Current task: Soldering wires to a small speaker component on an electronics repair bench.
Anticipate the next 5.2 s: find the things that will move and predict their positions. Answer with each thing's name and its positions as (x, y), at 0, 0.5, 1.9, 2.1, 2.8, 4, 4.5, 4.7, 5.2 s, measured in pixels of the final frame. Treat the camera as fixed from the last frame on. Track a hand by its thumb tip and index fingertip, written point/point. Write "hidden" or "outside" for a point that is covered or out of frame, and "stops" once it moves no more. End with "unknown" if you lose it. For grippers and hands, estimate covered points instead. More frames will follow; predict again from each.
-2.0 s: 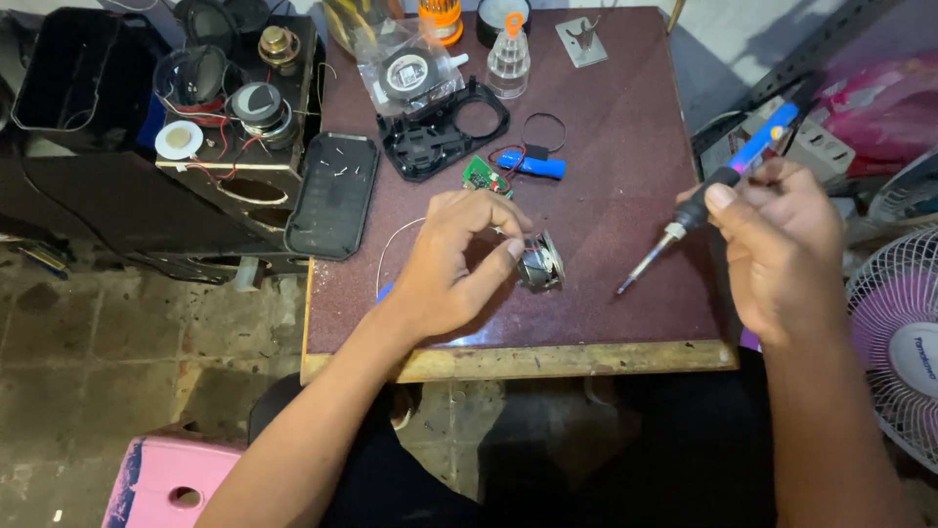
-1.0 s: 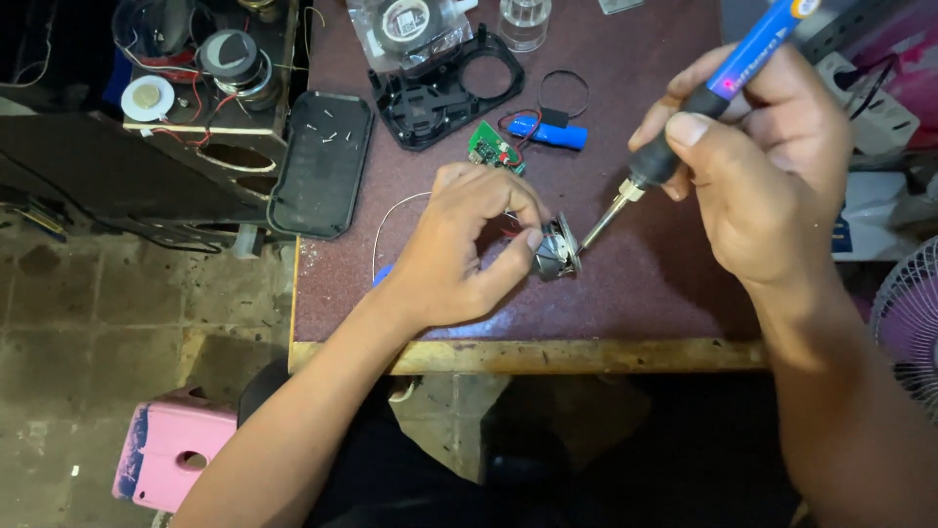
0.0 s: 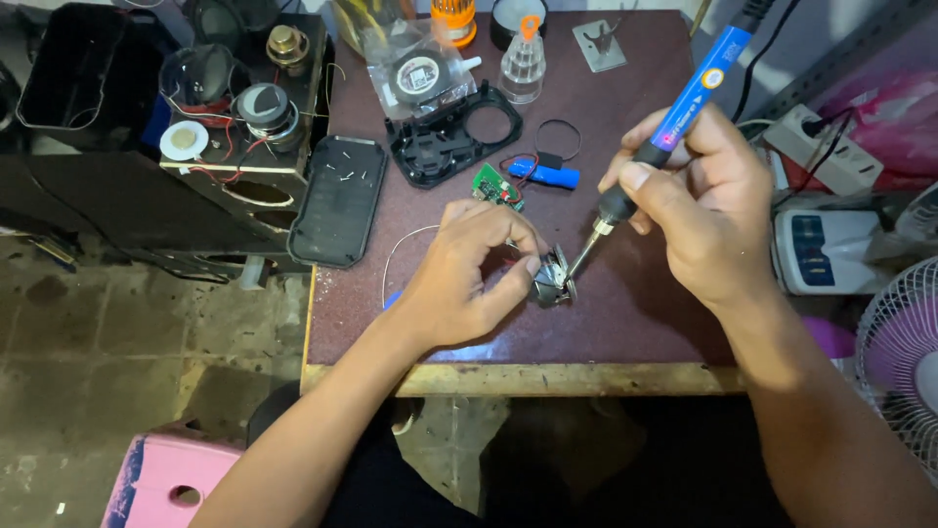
blue soldering iron: (654, 153) (646, 154) (654, 152) (653, 154) (649, 158) (696, 143) (712, 139) stops
left hand: (530, 263)/(528, 265) (534, 262)/(529, 261) (534, 264)/(529, 266) (535, 265)/(530, 266) (533, 266)/(530, 265) (530, 264)/(530, 264) (530, 293)/(528, 295) (535, 295)/(531, 297) (538, 300)/(533, 302)
right hand: (628, 165)/(631, 150) (616, 168)/(620, 152) (627, 164)/(632, 145) (625, 165)/(634, 147) (623, 170)/(628, 151) (673, 148)/(680, 127) (692, 145)/(697, 124) stops

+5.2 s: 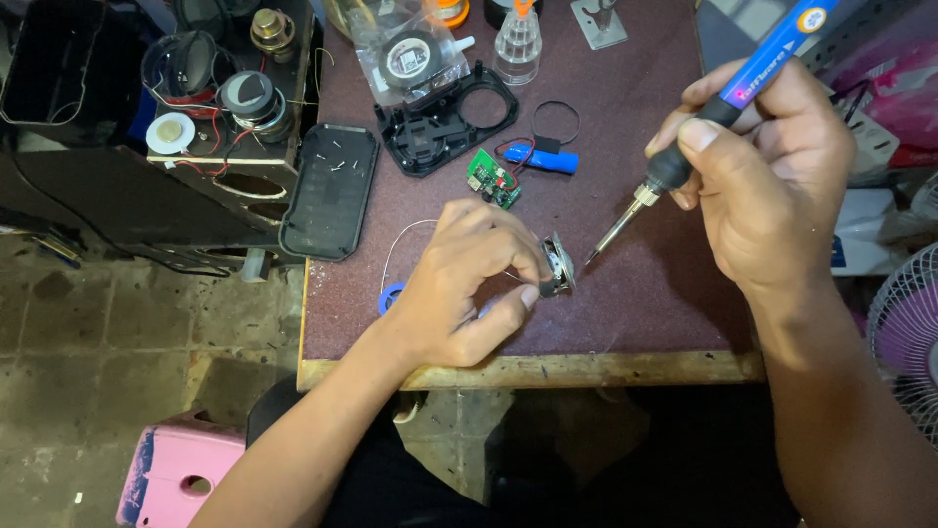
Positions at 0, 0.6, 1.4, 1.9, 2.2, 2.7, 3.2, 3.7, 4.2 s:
blue soldering iron: (712, 119) (712, 116) (710, 120) (702, 124) (697, 127) (695, 128) (685, 132) (666, 140) (654, 146)
left hand: (532, 293)/(527, 294) (529, 300)/(531, 297) (527, 290)/(527, 293) (522, 278)/(515, 282) (524, 284)/(520, 286) (524, 280)/(523, 277) (523, 268)/(518, 271) stops
right hand: (688, 123)/(695, 102) (690, 122)/(695, 102) (688, 127)/(693, 104) (677, 133)/(682, 110) (673, 132)/(675, 113) (672, 135)/(674, 112) (659, 140)/(664, 115) (639, 152)/(646, 128) (627, 158)/(634, 137)

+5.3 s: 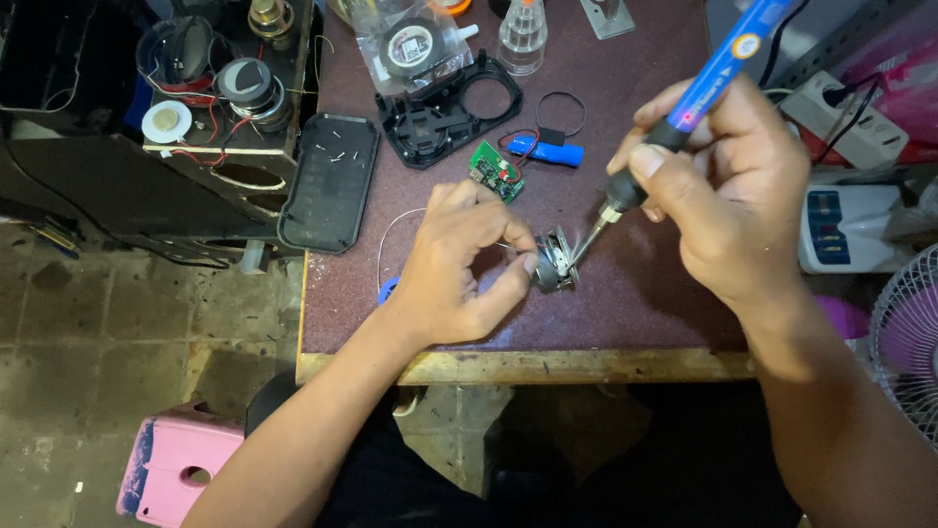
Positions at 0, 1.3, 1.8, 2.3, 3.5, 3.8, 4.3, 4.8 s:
blue soldering iron: (667, 136) (712, 118) (711, 119) (714, 113) (705, 125) (694, 129) (676, 137) (673, 138)
right hand: (638, 149)/(647, 122) (687, 125)/(698, 99) (686, 128)/(694, 102) (690, 122)/(699, 98) (677, 130)/(685, 108) (664, 142)/(672, 116) (646, 146)/(656, 125) (643, 150)/(651, 128)

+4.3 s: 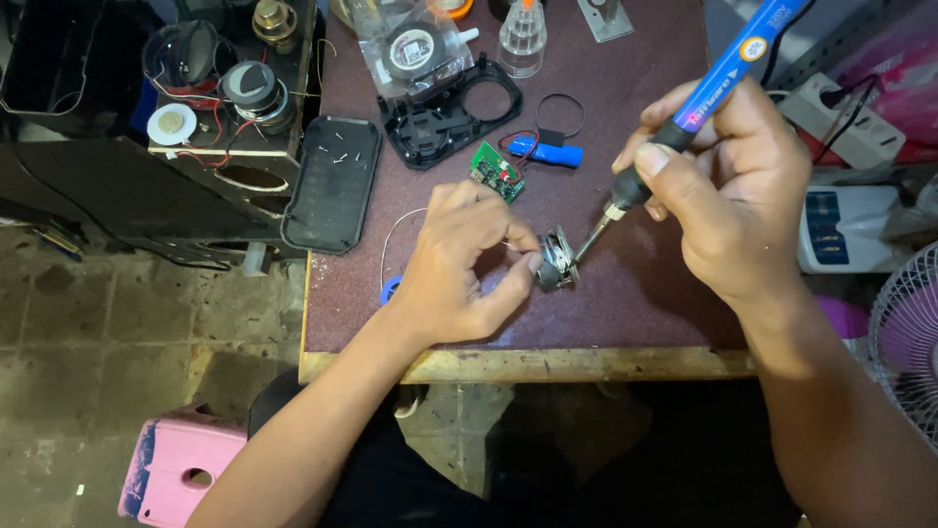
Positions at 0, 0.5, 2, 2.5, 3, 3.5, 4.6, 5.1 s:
blue soldering iron: (673, 136) (670, 137) (658, 140) (662, 139) (665, 139) (670, 136) (654, 142) (684, 131)

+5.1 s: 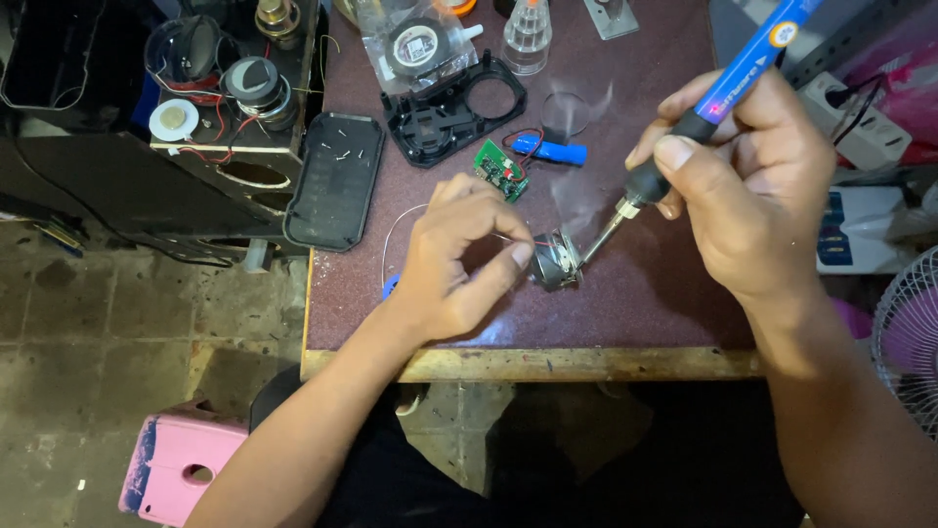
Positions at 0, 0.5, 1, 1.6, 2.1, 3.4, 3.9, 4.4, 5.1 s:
blue soldering iron: (692, 129) (710, 118) (742, 108) (745, 107) (749, 106) stops
left hand: (524, 249)/(520, 258) (516, 242)/(516, 250) (527, 255)/(524, 262) (524, 250)/(524, 258) (532, 286)/(532, 286) (530, 247)/(527, 252) (531, 269)/(531, 269) stops
right hand: (663, 144)/(670, 112) (684, 127)/(693, 104) (720, 117)/(725, 93) (719, 116)/(727, 96) (724, 117)/(732, 94) stops

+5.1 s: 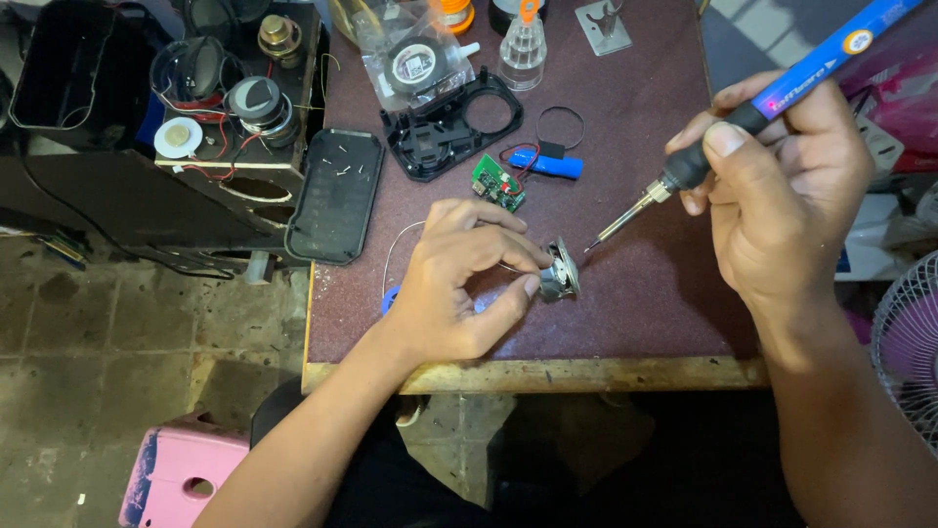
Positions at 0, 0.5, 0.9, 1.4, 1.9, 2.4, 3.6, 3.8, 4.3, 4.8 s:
blue soldering iron: (742, 122) (744, 121) (741, 122) (746, 120) (768, 166) (761, 269) (635, 124) (631, 127) (629, 134) (619, 139)
left hand: (534, 283)/(534, 281) (536, 281)/(539, 281) (537, 283)/(539, 284) (536, 285)/(536, 285) (513, 238)/(513, 256) (516, 231)/(515, 246) (523, 236)/(525, 243) stops
right hand: (716, 129)/(725, 108) (719, 128)/(728, 107) (719, 128)/(728, 107) (720, 128)/(731, 108) (759, 152)/(786, 144) (745, 262)/(776, 251) (639, 82)/(627, 104) (633, 86)/(625, 107) (631, 92)/(622, 112) (614, 99)/(612, 111)

